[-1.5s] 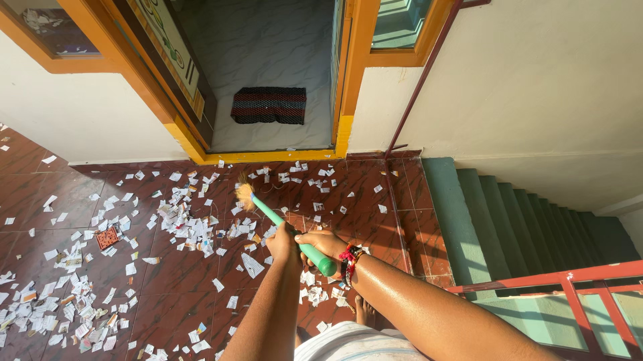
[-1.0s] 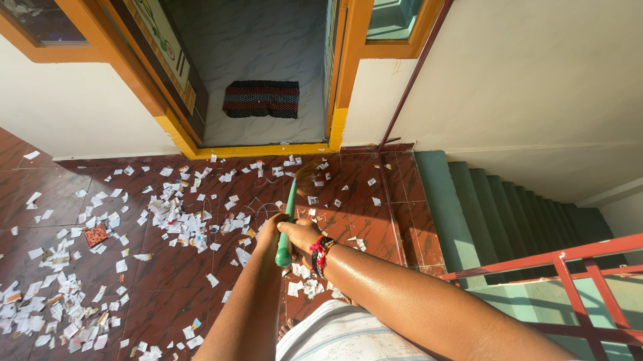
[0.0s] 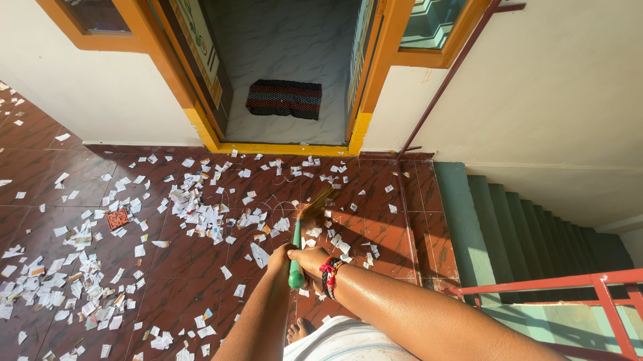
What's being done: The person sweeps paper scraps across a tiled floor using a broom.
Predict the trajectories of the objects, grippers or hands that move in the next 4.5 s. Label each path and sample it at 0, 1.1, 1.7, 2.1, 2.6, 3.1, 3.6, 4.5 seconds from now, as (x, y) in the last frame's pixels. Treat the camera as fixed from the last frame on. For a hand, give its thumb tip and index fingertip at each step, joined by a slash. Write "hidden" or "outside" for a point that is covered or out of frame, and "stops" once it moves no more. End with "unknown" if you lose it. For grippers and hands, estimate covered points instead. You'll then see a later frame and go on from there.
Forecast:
grass broom with green handle: (298, 227) (273, 247) (270, 241) (250, 265) (174, 314) (79, 320) (15, 290) outside
left hand: (292, 243)/(298, 247) (284, 260)/(286, 259) (284, 254)/(280, 258) (250, 283)/(256, 281) (194, 318)/(208, 317) (103, 320)/(117, 315) (41, 288)/(62, 284) outside
right hand: (291, 252)/(290, 259) (289, 272)/(290, 279) (282, 258)/(294, 279) (257, 292)/(264, 309) (202, 336)/(208, 346) (107, 332)/(122, 342) (45, 289)/(63, 294) outside

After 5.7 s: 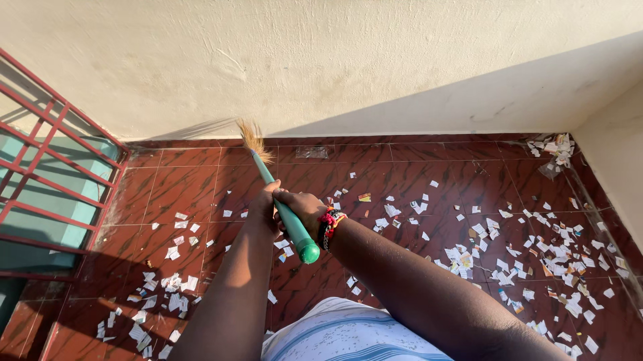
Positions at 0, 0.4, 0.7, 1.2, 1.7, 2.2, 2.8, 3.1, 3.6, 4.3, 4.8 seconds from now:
grass broom with green handle: (266, 176) (200, 221) (148, 278) (99, 333) (76, 350) (52, 356) (108, 339) (107, 330) (134, 341) (84, 332) (23, 328)
left hand: (276, 181)/(281, 193) (214, 230)/(220, 230) (168, 285)/(177, 283) (142, 331)/(147, 332) (124, 347)/(127, 351) (95, 357)/(100, 359) (129, 360)/(143, 359) (128, 358)/(138, 353) (156, 359)/(162, 358) (122, 349)/(127, 339) (68, 335)/(77, 332)
right hand: (278, 192)/(278, 211) (209, 259)/(211, 266) (162, 315)/(169, 327) (137, 354)/outside outside outside outside outside outside outside (50, 358)/outside

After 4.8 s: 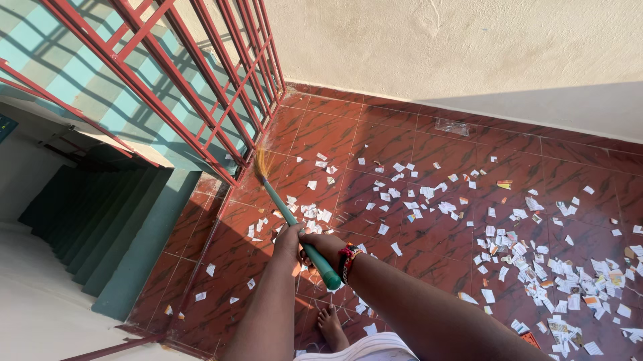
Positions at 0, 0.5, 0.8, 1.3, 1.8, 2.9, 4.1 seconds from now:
grass broom with green handle: (278, 203) (292, 201) (327, 208) (299, 215) (348, 216) (362, 224) (444, 228)
white paper scraps: (414, 192) (414, 192) (414, 192) (414, 192) (414, 192) (420, 205) (465, 207)
left hand: (300, 222)/(302, 222) (304, 224)/(309, 219) (315, 226)/(320, 225) (308, 237)/(313, 240) (338, 239)/(345, 236) (353, 244)/(355, 238) (440, 256)/(444, 260)
right hand: (302, 234)/(303, 250) (307, 226)/(303, 236) (315, 231)/(311, 239) (311, 240)/(306, 257) (339, 245)/(333, 255) (354, 249)/(347, 261) (455, 264)/(446, 276)

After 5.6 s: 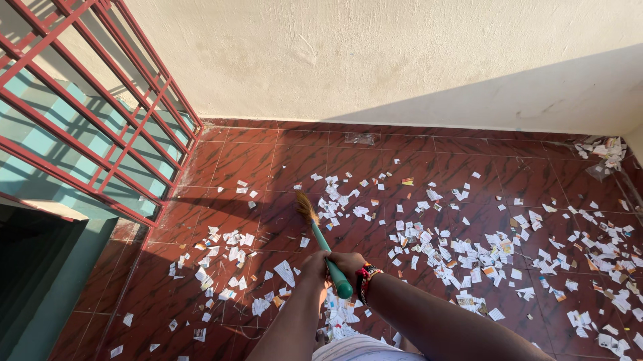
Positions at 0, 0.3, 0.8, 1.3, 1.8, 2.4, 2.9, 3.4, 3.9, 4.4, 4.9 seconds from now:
grass broom with green handle: (318, 235) (324, 219) (344, 220) (331, 204) (360, 238) (367, 217) (387, 234) (390, 208) (338, 197) (351, 186) (347, 175)
white paper scraps: (339, 201) (346, 201) (351, 198) (379, 182) stops
left hand: (327, 252)/(328, 255) (330, 235)/(332, 238) (350, 222)/(346, 227) (338, 217)/(336, 220) (366, 253)/(365, 254) (375, 235)/(371, 240) (387, 248)/(388, 252) (394, 228)/(392, 230) (348, 211)/(348, 216) (360, 201)/(360, 207) (360, 198)/(358, 201)
right hand: (329, 253)/(329, 268) (337, 235)/(339, 253) (352, 225)/(351, 234) (340, 224)/(339, 238) (368, 256)/(366, 266) (384, 242)/(382, 256) (395, 252)/(396, 264) (403, 233)/(402, 244) (362, 218)/(363, 230) (359, 203)/(357, 215) (364, 201)/(361, 214)

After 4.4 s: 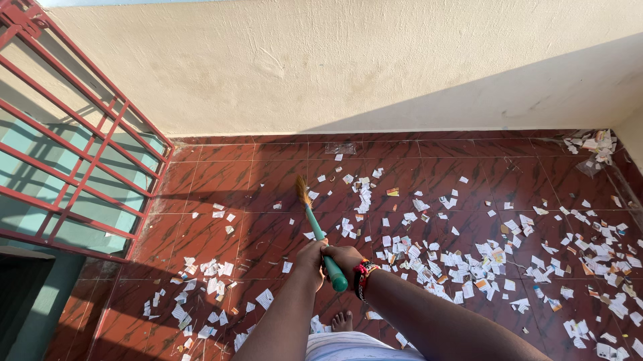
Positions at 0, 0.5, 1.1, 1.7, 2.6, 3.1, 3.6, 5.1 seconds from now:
grass broom with green handle: (314, 225) (309, 213) (374, 220) (412, 206) (432, 223) (402, 221) (425, 220) (484, 239)
white paper scraps: (358, 197) (358, 197) (365, 183) (408, 198) (433, 195) (447, 196) (448, 201) (510, 218)
left hand: (326, 241)/(326, 247) (325, 238)/(324, 240) (379, 238)/(380, 242) (408, 220)/(411, 224) (432, 238)/(435, 240) (417, 238)/(417, 239) (422, 236)/(424, 240) (481, 247)/(481, 248)
right hand: (324, 246)/(323, 259) (329, 244)/(327, 257) (380, 243)/(377, 257) (418, 227)/(414, 236) (446, 241)/(443, 251) (430, 244)/(425, 257) (429, 246)/(424, 252) (507, 254)/(496, 265)

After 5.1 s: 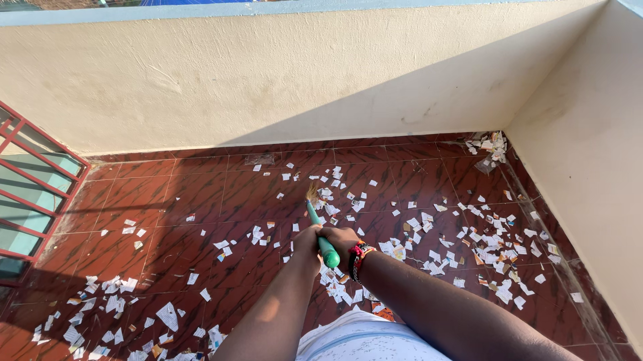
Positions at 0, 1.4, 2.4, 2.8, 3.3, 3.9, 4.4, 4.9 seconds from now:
grass broom with green handle: (314, 219) (275, 191) (277, 213) (298, 204) (302, 237) (314, 210) (327, 229) (334, 216)
white paper scraps: (327, 197) (336, 186) stops
left hand: (320, 228)/(322, 229) (289, 187)/(293, 196) (293, 205)/(293, 211) (303, 203)/(304, 210) (315, 239)/(316, 244) (324, 218)/(325, 222) (340, 232)/(339, 238) (345, 225)/(343, 230)
right hand: (320, 228)/(319, 240) (295, 192)/(290, 198) (299, 205)/(295, 211) (306, 207)/(304, 209) (316, 245)/(315, 250) (327, 228)/(323, 236) (344, 238)/(341, 244) (349, 232)/(346, 241)

